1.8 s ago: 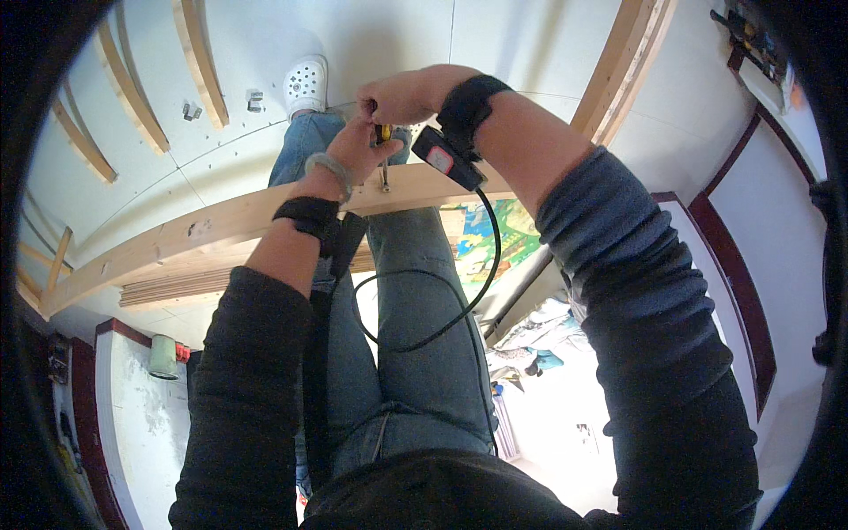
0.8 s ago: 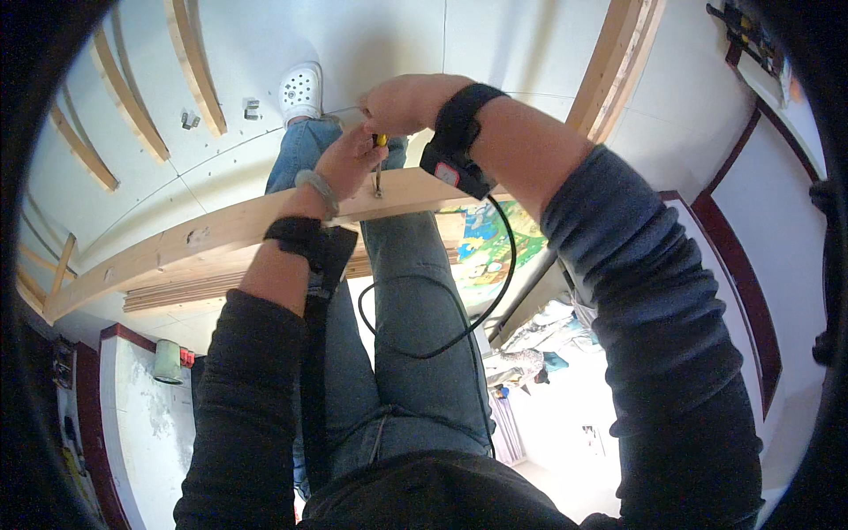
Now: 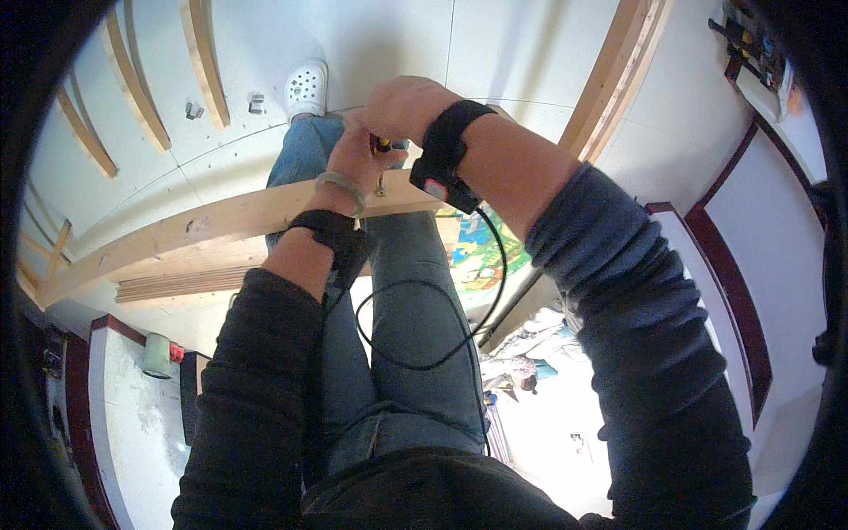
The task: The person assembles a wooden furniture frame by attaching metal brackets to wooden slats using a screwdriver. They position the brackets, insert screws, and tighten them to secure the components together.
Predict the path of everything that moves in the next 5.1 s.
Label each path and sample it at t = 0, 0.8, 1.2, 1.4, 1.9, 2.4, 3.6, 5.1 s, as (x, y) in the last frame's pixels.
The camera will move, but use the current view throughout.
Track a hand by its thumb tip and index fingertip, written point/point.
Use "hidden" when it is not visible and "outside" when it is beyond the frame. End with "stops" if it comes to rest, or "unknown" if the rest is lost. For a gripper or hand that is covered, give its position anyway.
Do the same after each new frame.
yellow and black screwdriver: (383, 147) (384, 142) (382, 149) (382, 147) (386, 150) (425, 138) (491, 274) (526, 352)
left hand: (395, 150)/(382, 131) (386, 150)/(385, 135) (396, 154)/(389, 132) (394, 156)/(388, 134) (400, 162)/(392, 142) (372, 183)/(374, 165) (219, 333)/(227, 328) unknown
right hand: (371, 126)/(376, 117) (387, 132)/(379, 118) (375, 125)/(381, 119) (373, 130)/(383, 126) (385, 126)/(399, 121) (445, 122)/(463, 129) (481, 285)/(478, 279) (516, 361)/(507, 356)

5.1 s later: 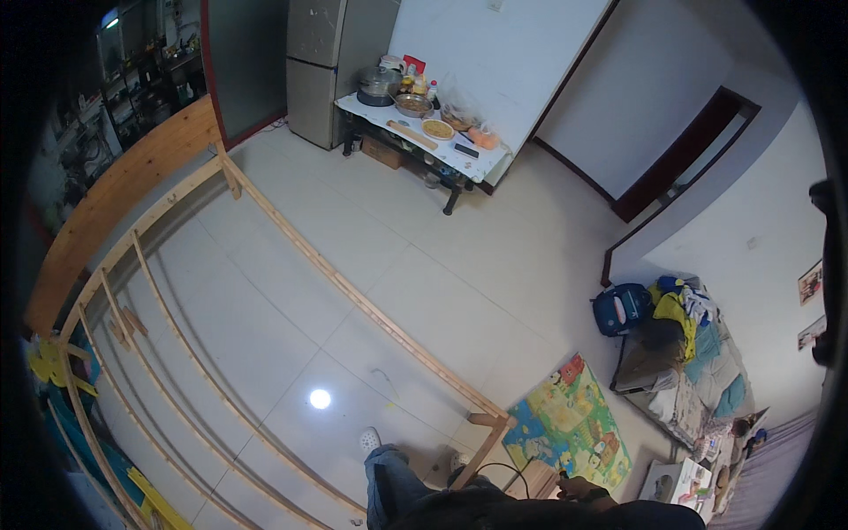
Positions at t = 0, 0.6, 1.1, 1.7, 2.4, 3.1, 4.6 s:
yellow and black screwdriver: (562, 476) (543, 486) (515, 399) hidden hidden (237, 194) (185, 214)
left hand: (341, 435)/(335, 429) (322, 400)/(316, 393) (318, 386)/(309, 381) (267, 439)/(260, 441) (180, 339)/(177, 336) (200, 399)/(204, 411) (161, 213)/(156, 213)
right hand: (558, 484)/(559, 486) (528, 502)/(529, 496) (509, 420)/(509, 417) (465, 357)/(469, 357) (390, 289)/(403, 297) (237, 197)/(244, 203) (186, 217)/(190, 222)

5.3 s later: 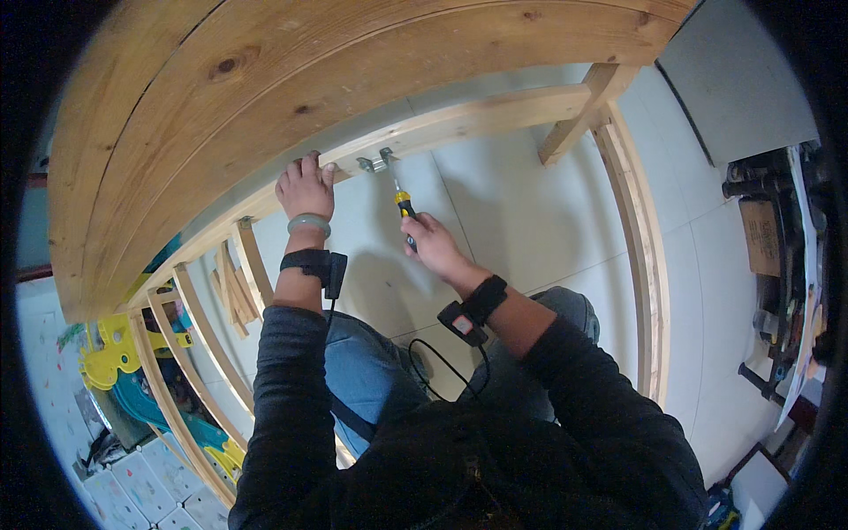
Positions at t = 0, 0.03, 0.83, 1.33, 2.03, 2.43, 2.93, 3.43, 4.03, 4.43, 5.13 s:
left hand: (330, 166)/(315, 154) (330, 166)/(315, 154) (331, 165)/(314, 155) (329, 167)/(313, 156) (329, 167)/(314, 156) (330, 166)/(314, 153) (330, 166)/(314, 153) (330, 167)/(314, 154) (330, 166)/(314, 154) (333, 167)/(316, 154) (400, 170)/(417, 188)
right hand: (403, 220)/(405, 235) (403, 221)/(406, 234) (407, 218)/(407, 231) (407, 216)/(407, 232) (409, 215)/(407, 229) (410, 215)/(406, 229) (413, 215)/(408, 232) (414, 214)/(408, 230) (412, 214)/(405, 229) (413, 212)/(404, 226) (404, 219)/(419, 197)

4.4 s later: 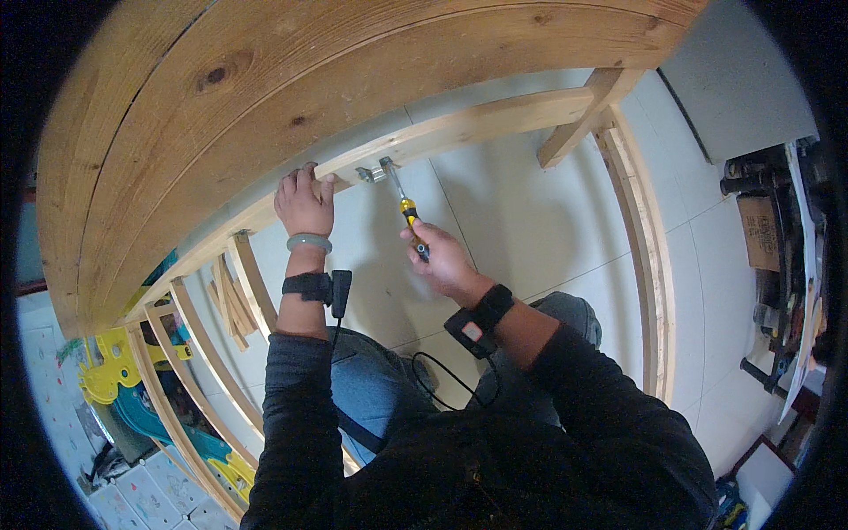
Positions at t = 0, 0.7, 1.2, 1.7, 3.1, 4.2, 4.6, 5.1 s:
yellow and black screwdriver: (408, 208) (410, 205) (409, 232) (413, 201) (407, 195) (410, 214) (413, 207) (417, 204)
left hand: (331, 177)/(312, 164) (400, 179)/(418, 197) (394, 185)/(403, 205) (422, 188)/(421, 205) (405, 167)/(413, 184) (408, 192)/(409, 208) (409, 193)/(411, 207) (405, 198)/(420, 200)
right hand: (415, 222)/(406, 237) (406, 229)/(420, 206) (426, 231)/(411, 244) (422, 228)/(441, 228) (433, 195)/(420, 199) (412, 230)/(409, 233) (423, 225)/(431, 223) (425, 231)/(436, 227)

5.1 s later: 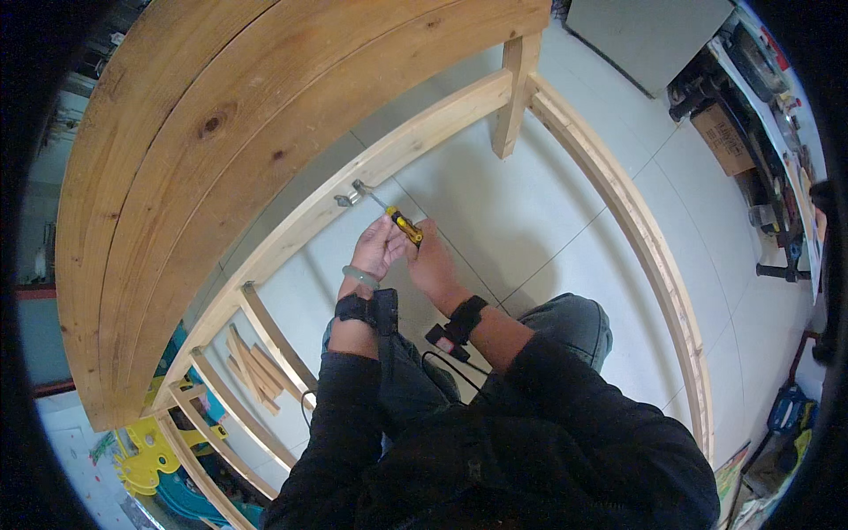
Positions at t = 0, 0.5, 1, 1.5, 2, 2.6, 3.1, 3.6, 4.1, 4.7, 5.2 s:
yellow and black screwdriver: (396, 217) (390, 214) (392, 213) (395, 213) (397, 209) (417, 225) (413, 225) (416, 208) (394, 210) (391, 210) (387, 217)
small metal screw: hidden hidden hidden hidden (366, 187) (391, 220) (368, 217) hidden hidden hidden hidden
left hand: (384, 215)/(398, 215) (390, 210)/(397, 210) (374, 204)/(385, 211) (381, 198)/(392, 198) (370, 200)/(381, 201) (379, 216)/(390, 212) (359, 216)/(370, 214) (421, 270)/(411, 271) (453, 329)/(445, 326) (443, 295)/(440, 291) (373, 240)/(386, 238)
right hand: (409, 236)/(417, 231) (402, 238)/(410, 222) (401, 230)/(412, 215) (405, 229)/(413, 223) (415, 236)/(418, 214) (433, 226)/(444, 221) (441, 225)/(443, 226) (440, 214)/(447, 211) (417, 221)/(420, 222) (413, 219)/(411, 223) (399, 238)/(397, 230)

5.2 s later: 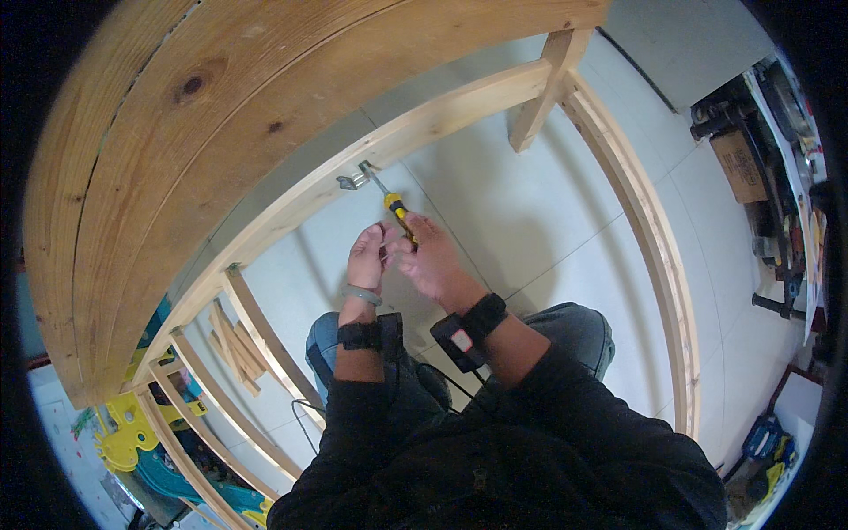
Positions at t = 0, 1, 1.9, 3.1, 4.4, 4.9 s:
left hand: (375, 227)/(388, 226) (393, 185)/(403, 186) (384, 187)/(387, 179) (376, 190)/(386, 189) (368, 197)/(380, 193) (385, 190)/(400, 185)
right hand: (404, 229)/(402, 220) (415, 210)/(421, 206) (392, 209)/(385, 211) (393, 209)/(383, 225) (395, 210)/(394, 214) (418, 209)/(421, 203)

